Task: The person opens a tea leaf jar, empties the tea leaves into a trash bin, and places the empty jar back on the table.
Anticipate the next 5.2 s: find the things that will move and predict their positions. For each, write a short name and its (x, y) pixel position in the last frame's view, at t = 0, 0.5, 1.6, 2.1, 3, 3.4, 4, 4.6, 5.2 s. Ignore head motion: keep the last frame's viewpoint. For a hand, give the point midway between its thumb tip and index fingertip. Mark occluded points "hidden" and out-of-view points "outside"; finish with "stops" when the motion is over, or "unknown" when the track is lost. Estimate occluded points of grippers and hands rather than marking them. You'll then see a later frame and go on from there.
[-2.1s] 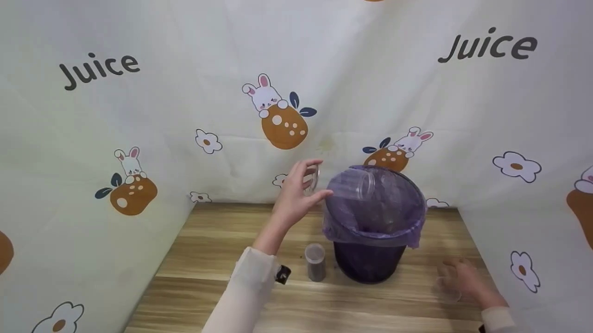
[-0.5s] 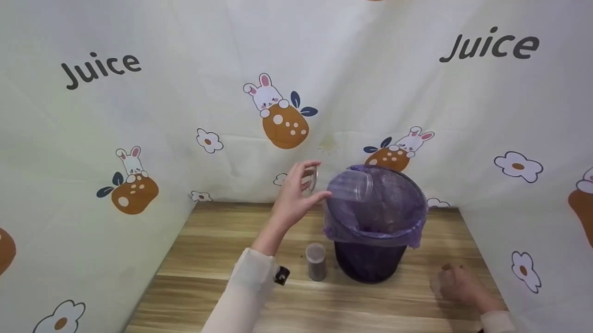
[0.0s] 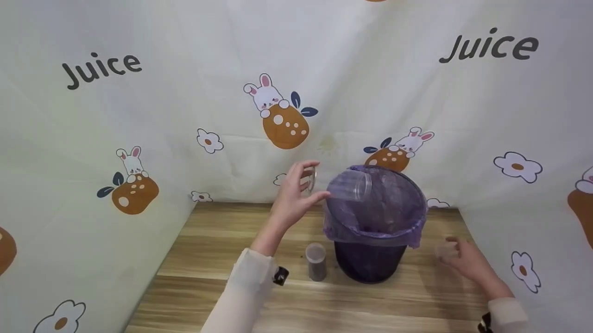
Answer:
empty clear plastic jar: (338, 183) (338, 184) (340, 196) (343, 205) (347, 213) (348, 215) (343, 220) stops
clear plastic jar lid: (447, 251) (450, 215) (395, 205) (382, 206) (377, 213) (378, 216) (372, 220) (372, 222) (373, 224)
left hand: (321, 181) (320, 183) (318, 199) (321, 206) (326, 212) (326, 215) (322, 221) stops
right hand: (440, 250) (444, 215) (392, 205) (379, 208) (374, 216) (375, 217) (370, 221) stops

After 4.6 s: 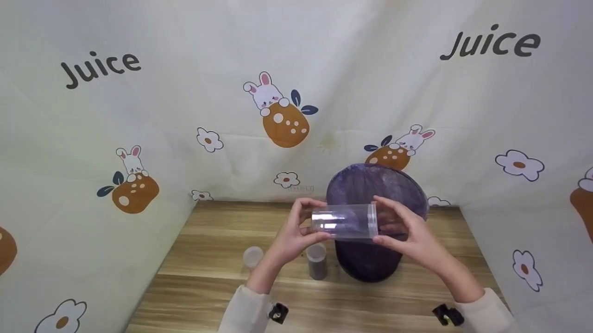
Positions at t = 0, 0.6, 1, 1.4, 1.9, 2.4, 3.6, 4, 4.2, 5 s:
empty clear plastic jar: (343, 221) (343, 223) (343, 224) (343, 225) (344, 227) (345, 228) (346, 228) (310, 213) (299, 213) (288, 231)
clear plastic jar lid: (372, 220) (373, 223) (374, 224) (373, 224) (374, 226) (375, 228) (370, 224) (320, 197) (302, 198) (285, 218)
left hand: (322, 222) (323, 224) (323, 225) (322, 225) (323, 227) (324, 229) (331, 232) (304, 220) (294, 220) (282, 235)

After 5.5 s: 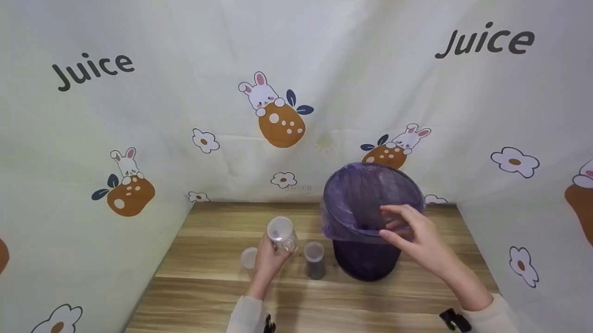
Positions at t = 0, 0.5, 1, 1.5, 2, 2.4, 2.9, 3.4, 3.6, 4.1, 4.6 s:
empty clear plastic jar: (284, 239) (287, 248) (288, 255) stops
clear plastic jar lid: (280, 228) (285, 236) (286, 243) stops
clear jar with tea leaves: (315, 264) (315, 264) (315, 264) (315, 264) (315, 264) (315, 264) (316, 263) (312, 249) (308, 243) (309, 233) (332, 229)
clear plastic jar lid: (313, 251) (313, 251) (313, 251) (313, 251) (313, 251) (313, 251) (314, 250) (310, 236) (306, 231) (315, 221) (342, 224)
left hand: (280, 243) (282, 253) (281, 260) (281, 258) (289, 247) (306, 251) (308, 257) (304, 243) (302, 237) (310, 227) (336, 229)

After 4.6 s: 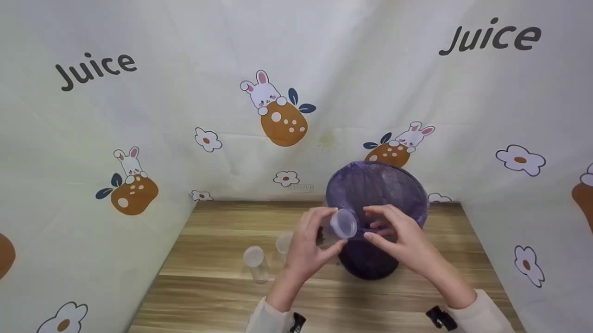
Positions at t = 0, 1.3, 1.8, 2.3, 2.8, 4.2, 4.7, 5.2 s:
clear jar with tea leaves: (335, 228) (349, 231) (350, 235) (350, 235) (349, 237) stops
clear plastic jar lid: (345, 223) (370, 225) (371, 229) (372, 230) (370, 233) stops
left hand: (338, 228) (340, 235) (341, 239) (342, 240) (342, 242) stops
right hand: (360, 224) (362, 226) (361, 230) (363, 226) (361, 233) (360, 231) (360, 236) (360, 231)

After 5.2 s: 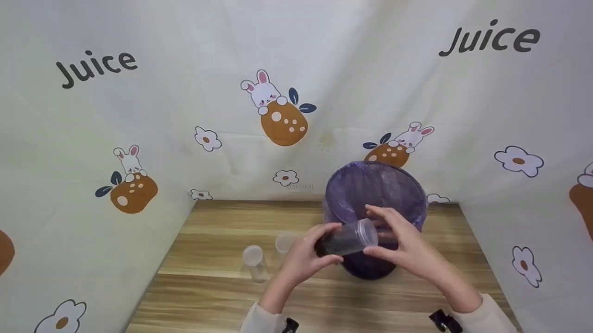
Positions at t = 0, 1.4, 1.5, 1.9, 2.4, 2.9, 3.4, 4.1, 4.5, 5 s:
clear jar with tea leaves: (346, 239) (326, 238) (326, 237) (323, 236) stops
clear plastic jar lid: (367, 233) (397, 218) (397, 218) (409, 216) (424, 211) (444, 213) (450, 224) (447, 245) (444, 258) (441, 273)
left hand: (339, 244) (320, 242) (318, 242) (316, 242) stops
right hand: (360, 230) (386, 224) (389, 223) (399, 220) (416, 214) (433, 213) (440, 225) (438, 245) (437, 259) (435, 274)

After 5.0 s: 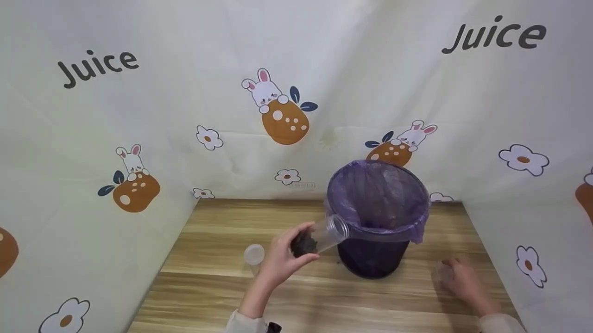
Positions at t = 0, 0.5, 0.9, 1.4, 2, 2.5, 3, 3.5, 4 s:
clear jar with tea leaves: (320, 237) (319, 237) (318, 237) (317, 236) (316, 236) (316, 235) (319, 221) (327, 192) (341, 175)
left hand: (313, 242) (314, 243) (312, 243) (311, 242) (311, 242) (310, 241) (313, 227) (320, 199) (330, 180)
right hand: (438, 274) (437, 284) (440, 265) (442, 221) (424, 193) (413, 199) stops

